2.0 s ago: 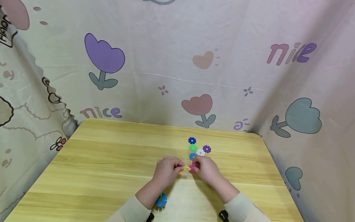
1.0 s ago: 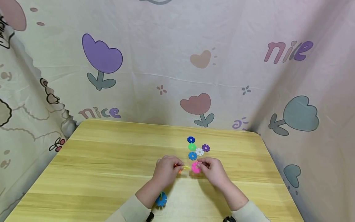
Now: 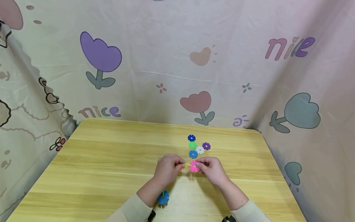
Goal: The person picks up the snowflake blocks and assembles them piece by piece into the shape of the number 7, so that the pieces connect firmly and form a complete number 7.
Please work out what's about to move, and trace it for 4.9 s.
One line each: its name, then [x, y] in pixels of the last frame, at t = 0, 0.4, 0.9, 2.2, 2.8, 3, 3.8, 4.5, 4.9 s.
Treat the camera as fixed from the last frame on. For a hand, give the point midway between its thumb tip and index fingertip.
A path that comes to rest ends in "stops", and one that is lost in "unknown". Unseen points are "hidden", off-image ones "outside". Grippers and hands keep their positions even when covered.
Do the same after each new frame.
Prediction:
right hand: [192, 165] [193, 165] [193, 165] [195, 165] [197, 161] [202, 158] [208, 148] stops

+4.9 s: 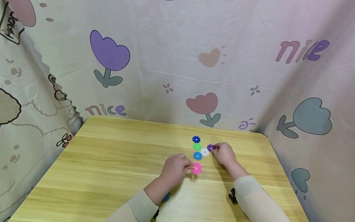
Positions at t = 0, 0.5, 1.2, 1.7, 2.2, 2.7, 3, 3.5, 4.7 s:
purple snowflake block: [211, 148] [212, 148] [214, 150] [211, 154] [207, 158] [205, 162] [204, 163] stops
right hand: [211, 149] [210, 148] [215, 151] [212, 157] [208, 160] [206, 163] [204, 165] [204, 166] [202, 167]

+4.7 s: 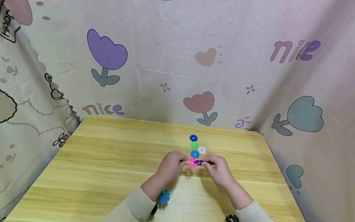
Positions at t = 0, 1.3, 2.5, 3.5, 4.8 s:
multicolored snowflake block chain: [164, 195] [161, 163] [156, 165] stops
pink snowflake block: [192, 163] hidden [185, 167] stops
purple snowflake block: [199, 163] [196, 161] [191, 166] stops
left hand: [184, 163] [192, 162] [186, 167] stops
right hand: [199, 165] [195, 164] [204, 153] stops

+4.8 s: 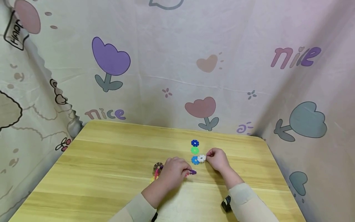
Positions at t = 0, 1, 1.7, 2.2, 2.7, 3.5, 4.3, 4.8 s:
multicolored snowflake block chain: [158, 170] [157, 170] [158, 170] [157, 170] [157, 171] [157, 168] [156, 161] [154, 160]
purple snowflake block: [192, 172] [192, 171] [192, 170] [191, 169] [191, 169] [193, 167] [191, 164] [188, 164]
white snowflake block: [202, 158] [201, 161] [202, 165] [200, 169] [198, 168] [199, 167] [196, 165] [193, 165]
left hand: [188, 173] [188, 172] [187, 171] [186, 170] [187, 170] [189, 168] [189, 165] [187, 165]
right hand: [204, 158] [200, 162] [201, 166] [200, 169] [198, 168] [197, 169] [196, 165] [199, 159]

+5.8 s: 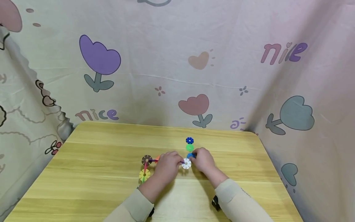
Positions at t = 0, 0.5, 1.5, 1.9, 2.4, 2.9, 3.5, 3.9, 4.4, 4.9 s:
multicolored snowflake block chain: [146, 161] [145, 161] [147, 161] [146, 162] [147, 162] [148, 162] [147, 156] [144, 156] [138, 158] [139, 158]
light blue snowflake block: [191, 155] [193, 156] [196, 162] [195, 163] [194, 163] [195, 163] [193, 161] [190, 161] [186, 162] [186, 163]
right hand: [188, 158] [189, 158] [196, 164] [195, 165] [194, 165] [194, 165] [192, 165] [188, 164] [189, 161] [189, 152]

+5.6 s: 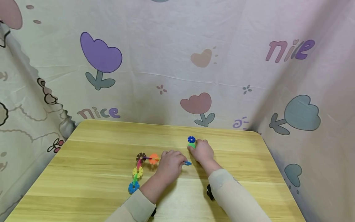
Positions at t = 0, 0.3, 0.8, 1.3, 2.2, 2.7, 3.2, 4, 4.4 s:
light green snowflake block: [192, 146] [193, 145] [195, 147] [196, 151] [196, 161] [196, 162] [194, 161] [194, 160] [195, 158]
right hand: [189, 146] [190, 147] [190, 149] [194, 149] [195, 161] stops

